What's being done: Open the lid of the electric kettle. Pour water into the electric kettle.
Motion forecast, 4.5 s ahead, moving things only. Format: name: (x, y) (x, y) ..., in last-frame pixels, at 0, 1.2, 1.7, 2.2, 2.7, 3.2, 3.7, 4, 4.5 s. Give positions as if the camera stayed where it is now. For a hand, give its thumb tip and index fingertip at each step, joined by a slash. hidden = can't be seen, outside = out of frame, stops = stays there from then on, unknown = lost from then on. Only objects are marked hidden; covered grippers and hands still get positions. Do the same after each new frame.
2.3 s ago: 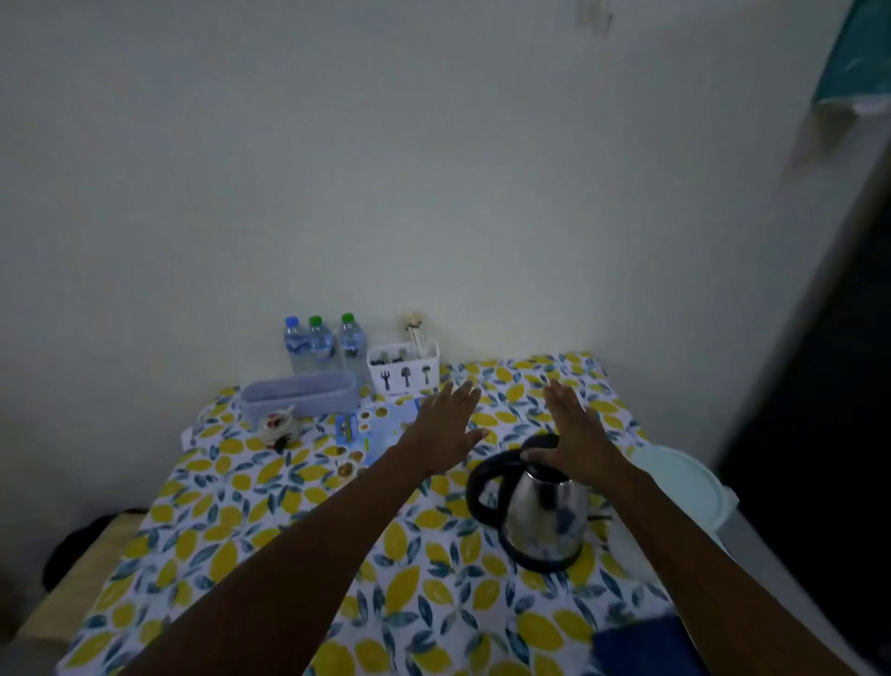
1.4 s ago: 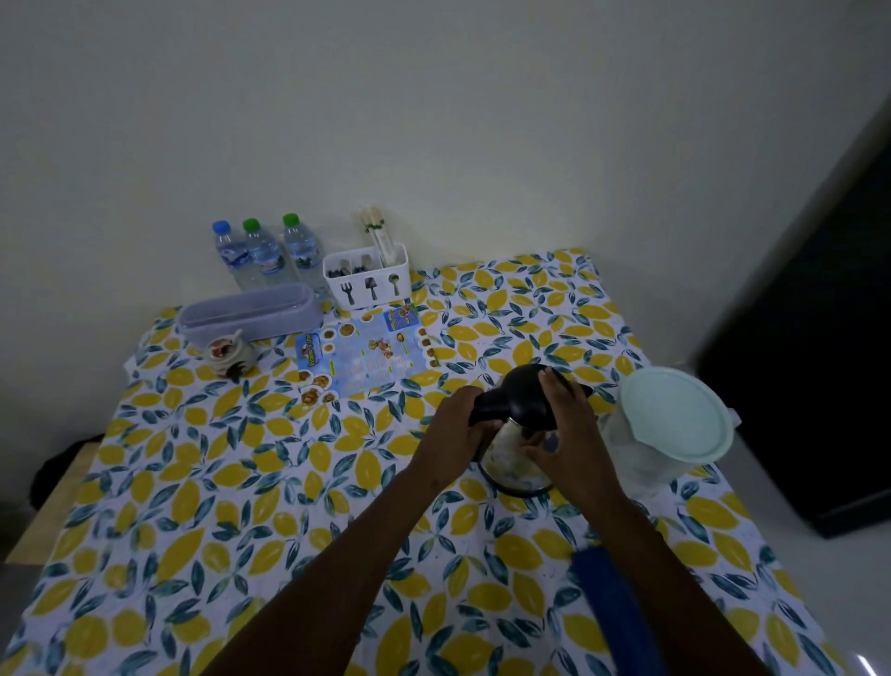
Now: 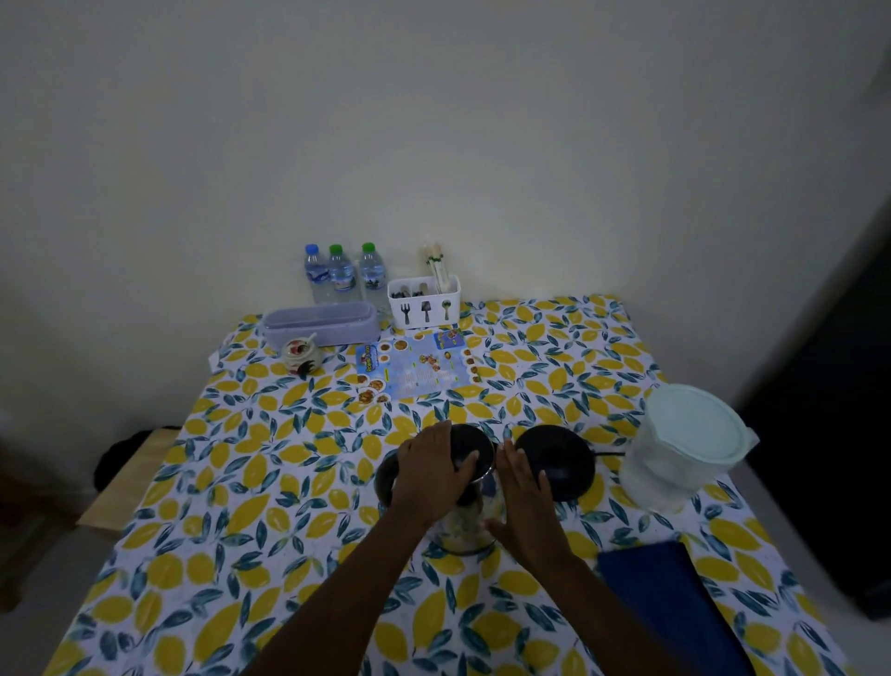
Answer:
clear plastic pitcher with mint lid: (682, 449) (682, 449) (682, 449) (684, 450) (671, 457) (667, 470) (582, 464) (556, 448) (545, 432)
left hand: (474, 449)/(447, 417) (464, 503)/(466, 467) (651, 491)/(648, 455) (730, 472)/(704, 410) (718, 474)/(712, 415) (714, 494)/(711, 429) (645, 482)/(618, 414) (605, 459)/(582, 396) (569, 461)/(532, 384)
right hand: (480, 514)/(501, 448) (520, 571)/(551, 512) (693, 552)/(729, 520) (765, 426)/(745, 433) (720, 429)/(732, 465) (721, 453)/(737, 484) (634, 423)/(662, 460) (594, 395)/(627, 433) (551, 375)/(587, 404)

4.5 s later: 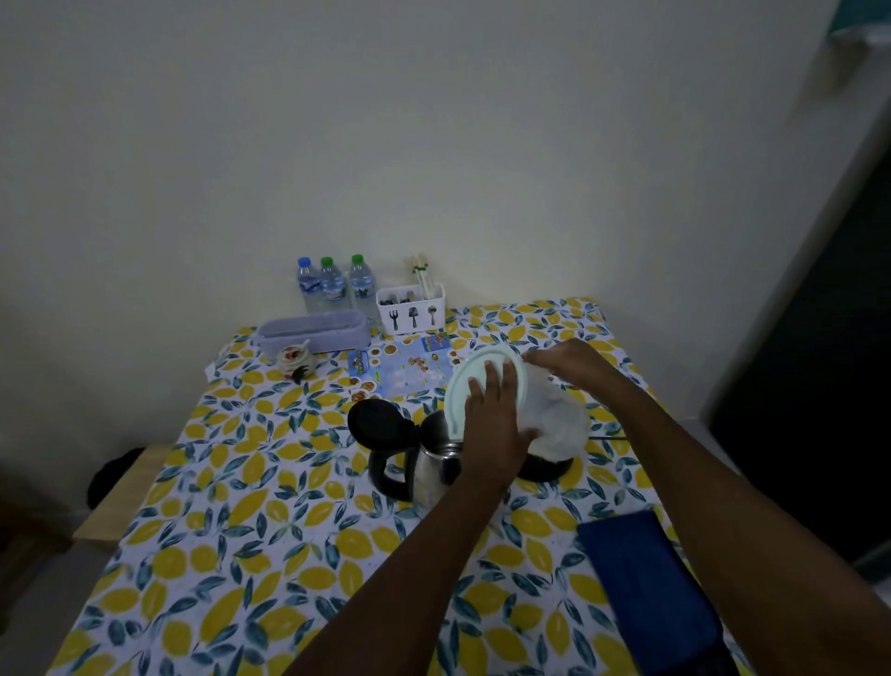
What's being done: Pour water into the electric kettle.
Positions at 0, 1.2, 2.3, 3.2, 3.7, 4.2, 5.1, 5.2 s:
clear plastic pitcher with mint lid: (521, 408) (528, 396) (530, 399) (619, 439) (645, 425) (656, 429) stops
left hand: (540, 428)/(505, 362) (544, 417)/(491, 359) (542, 421)/(495, 361) (639, 461)/(638, 398) (668, 445)/(670, 395) (684, 451)/(681, 401) (488, 457)/(484, 430) (446, 453)/(441, 429)
right hand: (522, 354)/(553, 377) (514, 345)/(544, 357) (519, 345)/(551, 366) (658, 404)/(674, 426) (694, 396)/(692, 410) (703, 410)/(692, 411) (519, 480)/(540, 433) (493, 477)/(515, 428)

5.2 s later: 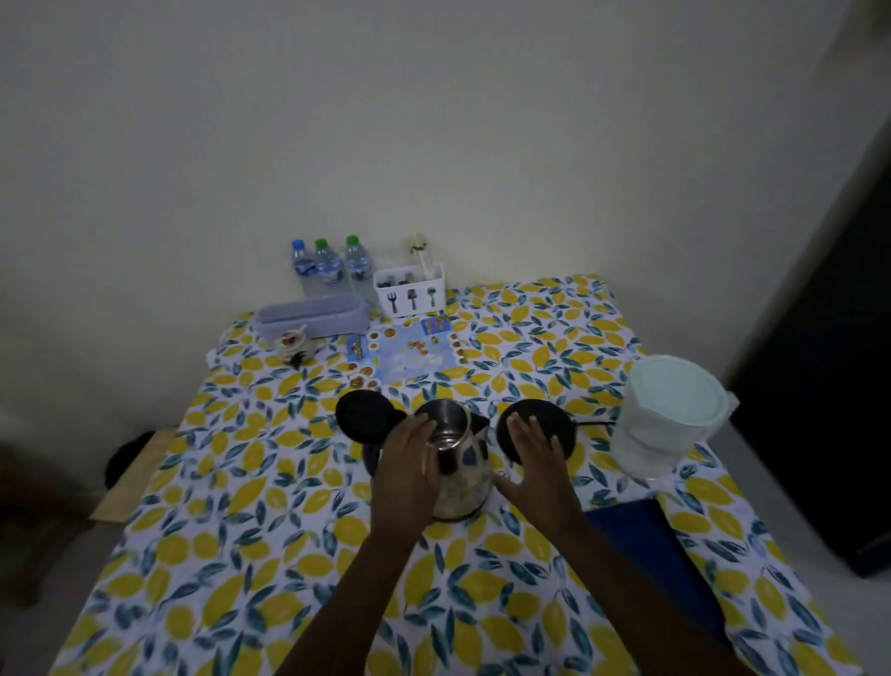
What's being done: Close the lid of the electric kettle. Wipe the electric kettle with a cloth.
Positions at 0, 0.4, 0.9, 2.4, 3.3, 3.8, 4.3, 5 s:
steel electric kettle with black lid and handle: (454, 460) (444, 459) (452, 464) (442, 453) (440, 456) (431, 473) (429, 468) (445, 459)
dark blue cloth: (663, 565) (663, 565) (663, 565) (651, 571) (477, 420) (431, 432) (432, 435) (469, 433)
left hand: (436, 447)/(431, 421) (381, 433)/(342, 397) (455, 437)/(456, 408) (590, 544)/(588, 516) (401, 442)/(391, 423) (387, 437)/(385, 428) (386, 438)/(382, 426) (440, 439)/(425, 402)
right hand: (486, 469)/(510, 418) (468, 470)/(490, 412) (476, 473)/(491, 411) (626, 587)/(620, 552) (470, 408)/(466, 385) (406, 444)/(413, 415) (408, 412)/(420, 406) (453, 396)/(452, 391)

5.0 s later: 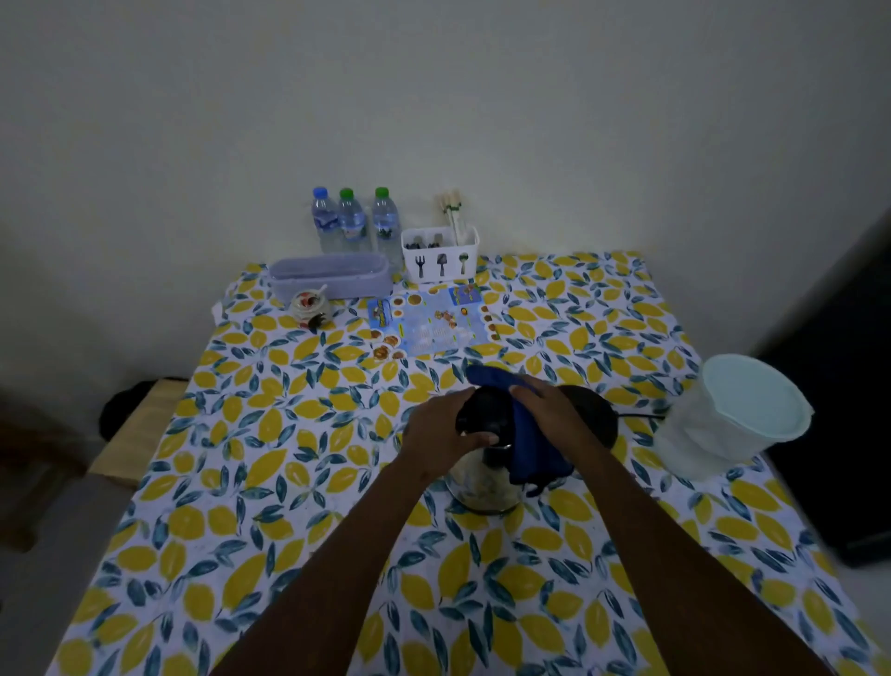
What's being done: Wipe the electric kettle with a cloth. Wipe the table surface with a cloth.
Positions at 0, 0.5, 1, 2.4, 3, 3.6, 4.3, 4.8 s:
steel electric kettle with black lid and handle: (489, 449) (493, 450) (487, 443) (469, 385) (462, 383) stops
dark blue cloth: (529, 429) (537, 426) (519, 469) (547, 482) (524, 481) (470, 508) (469, 523) (515, 494)
left hand: (499, 435)/(477, 390) (496, 437)/(471, 387) (496, 438)/(471, 388) (438, 382)/(426, 381) (421, 403)/(410, 388) (413, 569)/(394, 519) (419, 638)/(389, 537) (419, 641)/(388, 536)
right hand: (511, 385)/(505, 378) (511, 386)/(505, 395) (545, 433)/(537, 422) (529, 495)/(553, 460) (494, 482)/(500, 450) (450, 538)/(442, 510) (447, 557)/(446, 519) (497, 503)/(498, 472)

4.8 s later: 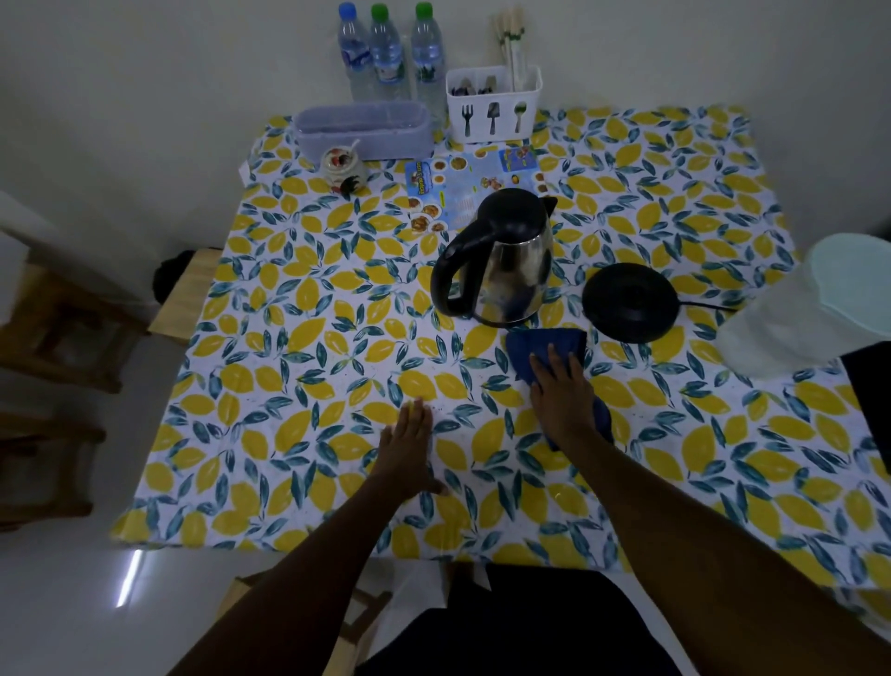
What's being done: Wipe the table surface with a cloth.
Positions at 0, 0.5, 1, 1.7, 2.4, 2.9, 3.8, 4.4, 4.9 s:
dark blue cloth: (555, 376) (541, 440) (560, 473) (572, 492) (621, 437) (598, 351) (576, 360) (558, 428) (604, 432)
left hand: (451, 493)/(425, 405) (450, 492)/(425, 405) (463, 502)/(434, 409) stops
right hand: (536, 383)/(539, 354) (538, 460)/(525, 427) (538, 505)/(529, 465) (547, 524)/(541, 480) (584, 448)/(593, 416) (559, 363)/(568, 337) (554, 369)/(554, 337) (546, 454)/(538, 414) (583, 456)/(587, 419)

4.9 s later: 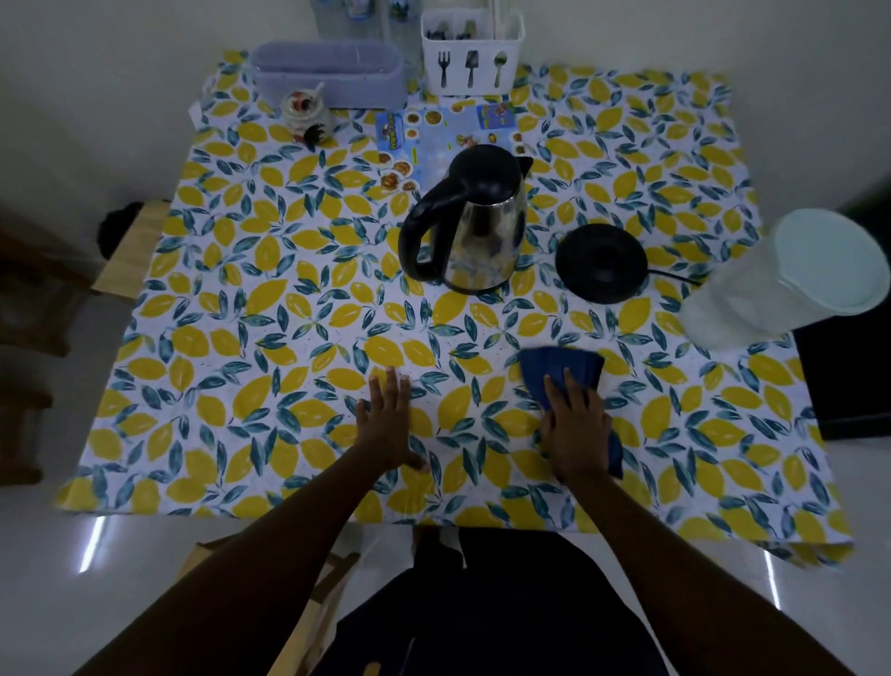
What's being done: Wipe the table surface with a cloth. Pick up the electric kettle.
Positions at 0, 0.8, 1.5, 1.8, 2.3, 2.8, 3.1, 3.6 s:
steel electric kettle with black lid and handle: (480, 219) (480, 219) (480, 219) (477, 223) (477, 224) (593, 205) (624, 226) (616, 227)
dark blue cloth: (568, 400) (711, 422) (750, 353) stops
left hand: (430, 469)/(401, 375) (554, 449)/(554, 395) (507, 311)/(500, 282) (462, 228)/(444, 190) (455, 206)/(449, 204) (588, 167)/(574, 156) (628, 184)/(618, 177) (611, 186)/(599, 160)
right hand: (547, 423)/(552, 388) (643, 434)/(664, 398) (556, 294)/(571, 248) (490, 238)/(505, 164) (484, 223)/(502, 146) (606, 208)/(660, 130) (641, 224)/(699, 158) (633, 221)/(686, 161)

